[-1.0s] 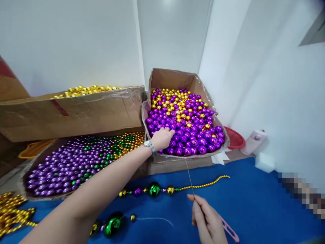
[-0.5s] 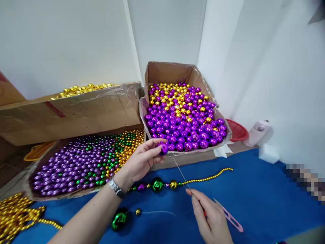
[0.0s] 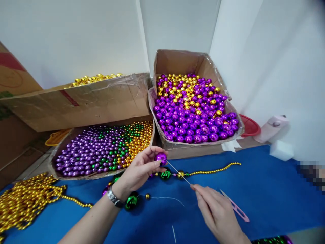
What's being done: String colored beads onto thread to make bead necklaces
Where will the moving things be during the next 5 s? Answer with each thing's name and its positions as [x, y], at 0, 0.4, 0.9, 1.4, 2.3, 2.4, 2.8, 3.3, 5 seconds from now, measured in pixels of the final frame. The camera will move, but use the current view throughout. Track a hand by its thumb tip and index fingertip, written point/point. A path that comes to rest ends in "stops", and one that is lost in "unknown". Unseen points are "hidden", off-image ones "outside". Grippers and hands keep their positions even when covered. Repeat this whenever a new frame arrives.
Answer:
long beading needle: [179, 173] [182, 181] [179, 182] [175, 186] [171, 178] [170, 178] [165, 174] [170, 172] hidden
large purple bead: [161, 159] [166, 169] [163, 170] [159, 173] [178, 186] [178, 187] [173, 183] [178, 180] hidden
left hand: [162, 162]/[165, 152] [171, 177]/[169, 161] [170, 178]/[166, 165] [166, 179]/[163, 166] [133, 149]/[132, 149] [133, 148]/[134, 147] [147, 160]/[150, 156] [159, 161]/[159, 157] [199, 104]/[200, 104]
right hand: [201, 197]/[192, 188] [199, 196]/[190, 189] [194, 197]/[186, 190] [189, 199]/[181, 194] [188, 201]/[183, 194] [188, 201]/[182, 193] [184, 197]/[177, 193] [192, 194]/[185, 187] unknown

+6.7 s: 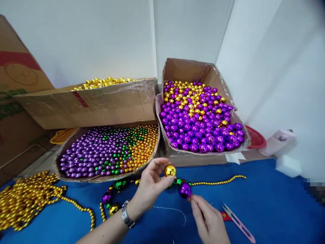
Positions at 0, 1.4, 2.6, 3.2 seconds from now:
long beading needle: [177, 179] [175, 186] [169, 188] [166, 188]
large purple bead: [185, 190] [183, 199] [178, 201] [175, 201]
small green bead: [179, 182] [177, 190] [172, 192] [168, 192]
medium gold bead: [170, 171] [170, 180] [164, 182] [160, 183]
left hand: [173, 177]/[168, 162] [127, 167]/[129, 167] [130, 153]/[131, 150] [140, 158]/[143, 156]
right hand: [194, 205]/[187, 200] [190, 205]/[185, 191] [187, 205]/[182, 192] [184, 205]/[179, 191]

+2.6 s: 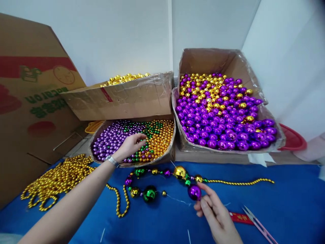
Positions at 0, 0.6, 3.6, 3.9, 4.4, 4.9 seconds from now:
long beading needle: [185, 179] [182, 179] [172, 190] [172, 195] [172, 195] [174, 197]
large purple bead: [194, 192] [191, 192] [194, 233] stops
medium gold bead: [180, 173] [176, 173] hidden hidden [210, 214] [210, 214]
small light purple bead: hidden [158, 148] hidden hidden [213, 210] [213, 210]
large green bead: hidden hidden [77, 192] [144, 180] [148, 175] [151, 181]
white thread: [180, 201] [180, 201] [179, 218] [178, 223] [178, 221] [177, 219]
left hand: [147, 143]/[148, 141] [157, 148]/[160, 147] [78, 172]/[96, 171] [144, 164]/[151, 165] [147, 166]/[152, 160] [164, 188]/[159, 166]
right hand: [204, 198]/[198, 185] [201, 197]/[195, 184] [189, 219]/[180, 210] [193, 222]/[185, 215] [196, 222]/[186, 213] [197, 222]/[187, 213]

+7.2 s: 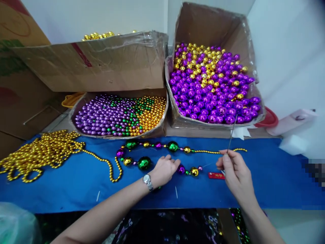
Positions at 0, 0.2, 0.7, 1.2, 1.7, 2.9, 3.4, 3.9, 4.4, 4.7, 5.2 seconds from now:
long beading needle: [232, 134] [244, 133] [233, 126] [221, 118] [208, 110] [156, 187] [158, 186] [165, 175] [166, 176] [164, 173] [173, 174]
large purple bead: [181, 170] [181, 170] [181, 170] [181, 170] [191, 128] [205, 134] stops
white thread: [209, 165] [213, 164] [232, 162] [204, 165] [180, 160] [172, 176] [174, 175] [179, 175] [179, 173] [176, 171] [180, 170]
left hand: [171, 168]/[177, 166] [172, 165]/[171, 168] [167, 158]/[164, 163] [168, 148]/[168, 154] [166, 178]/[164, 183] [162, 173]/[164, 181] [165, 177]/[166, 184] [170, 175]/[171, 182] [172, 169]/[174, 174] [170, 169]/[172, 173] [179, 174]/[179, 175]
right hand: [224, 157]/[219, 154] [234, 154]/[229, 151] unknown

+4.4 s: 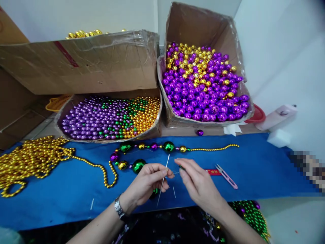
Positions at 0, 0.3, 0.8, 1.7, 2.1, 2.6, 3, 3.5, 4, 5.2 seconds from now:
long beading needle: [164, 178] [162, 175] [170, 175] [176, 173] [194, 165] [213, 156] [201, 163] [187, 169] [204, 158] [192, 172]
large purple bead: [200, 133] [200, 133] [200, 133] [200, 133] [200, 133] [200, 133] [200, 133] [198, 127] [188, 139] [180, 158]
white thread: [176, 174] [173, 172] [177, 171] [176, 172] [177, 170] [183, 169] [185, 174] [178, 188] [183, 178] [180, 182]
left hand: [169, 171]/[171, 175] [167, 170]/[169, 175] [176, 175]/[177, 175] [179, 179]/[181, 179] [173, 175]/[180, 173] [164, 172]/[171, 170] [177, 176]/[179, 179] [205, 135]/[207, 132] [194, 137]/[194, 133] [187, 162]/[187, 151]
right hand: [183, 171]/[176, 161] [179, 172]/[176, 175] [184, 168]/[180, 166] [180, 173]/[176, 170] [182, 170]/[179, 170] [227, 153]/[226, 152] [191, 178]/[185, 170] [209, 175]/[202, 174] [221, 179]/[216, 175] [204, 184]/[198, 180]

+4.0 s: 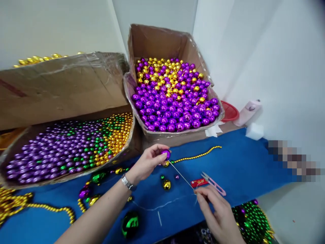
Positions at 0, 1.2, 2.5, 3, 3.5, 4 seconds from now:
long beading needle: [182, 176] [172, 194] [175, 194] [185, 174] [173, 180] [175, 181]
large purple bead: [166, 155] [154, 183] [160, 184] [191, 186] [181, 192] [182, 193]
small light purple bead: [177, 177] [177, 177] [177, 177] [169, 172] [160, 166] hidden
white thread: [160, 207] [159, 211] [162, 210] [168, 209] [162, 211] [163, 210]
left hand: [168, 154]/[169, 149] [158, 189]/[159, 174] [162, 191]/[164, 175] [182, 181]/[184, 183] [158, 166]/[160, 164] [159, 185]/[162, 183]
right hand: [201, 197]/[196, 194] [185, 207]/[179, 203] [186, 206]/[180, 204] [198, 200]/[195, 199] [189, 205]/[186, 206] [191, 206]/[186, 206]

